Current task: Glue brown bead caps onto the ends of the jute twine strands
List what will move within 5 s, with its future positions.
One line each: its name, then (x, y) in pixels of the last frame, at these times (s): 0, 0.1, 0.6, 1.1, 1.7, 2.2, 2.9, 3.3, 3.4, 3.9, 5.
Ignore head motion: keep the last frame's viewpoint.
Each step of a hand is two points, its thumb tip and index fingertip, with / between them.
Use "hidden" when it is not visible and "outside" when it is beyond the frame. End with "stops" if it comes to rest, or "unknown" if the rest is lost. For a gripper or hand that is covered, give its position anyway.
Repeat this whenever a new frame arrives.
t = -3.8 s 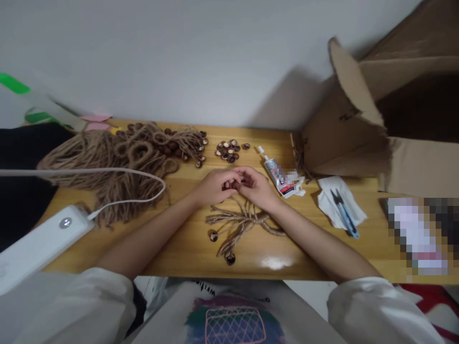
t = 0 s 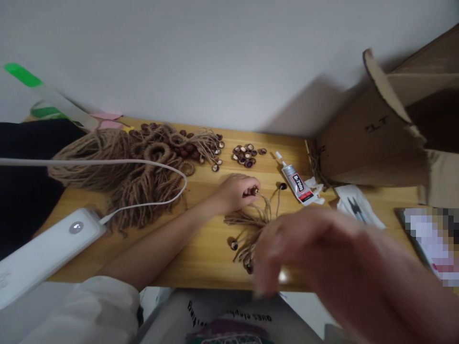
knotted jute twine tassel: (252, 227) (263, 231) stops

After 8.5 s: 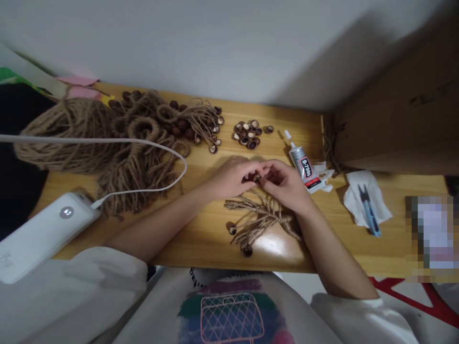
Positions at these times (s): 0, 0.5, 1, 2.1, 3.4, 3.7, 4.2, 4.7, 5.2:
right hand: (258, 181)/(256, 171) (257, 180)/(255, 171) (260, 182)/(256, 171) (259, 181)/(256, 171) (265, 178)/(258, 173) (269, 164)/(260, 174) (267, 166)/(259, 174) (260, 182)/(256, 171) (257, 181)/(255, 171)

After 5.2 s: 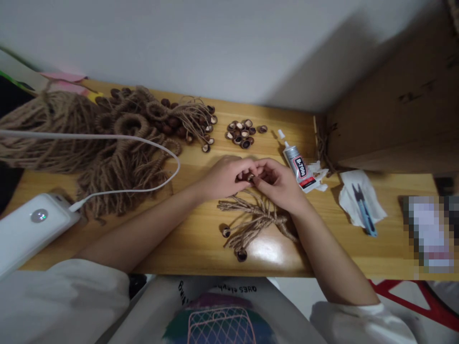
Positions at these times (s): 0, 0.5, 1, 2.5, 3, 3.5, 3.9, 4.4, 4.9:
right hand: (251, 181)/(249, 171) (252, 181)/(249, 171) (262, 179)/(253, 173) (250, 182)/(250, 171) (253, 181)/(249, 168) (249, 180)/(249, 168) stops

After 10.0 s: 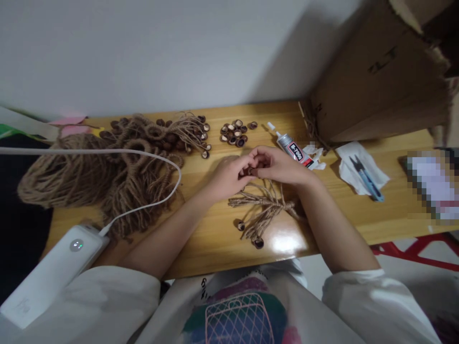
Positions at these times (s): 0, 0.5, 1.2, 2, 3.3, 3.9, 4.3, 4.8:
right hand: (252, 175)/(250, 165) (253, 175)/(249, 164) (253, 175)/(248, 164) (254, 175)/(249, 164) (254, 169)/(249, 164) (257, 159)/(254, 162) (256, 158)/(254, 163) (254, 158)/(251, 163)

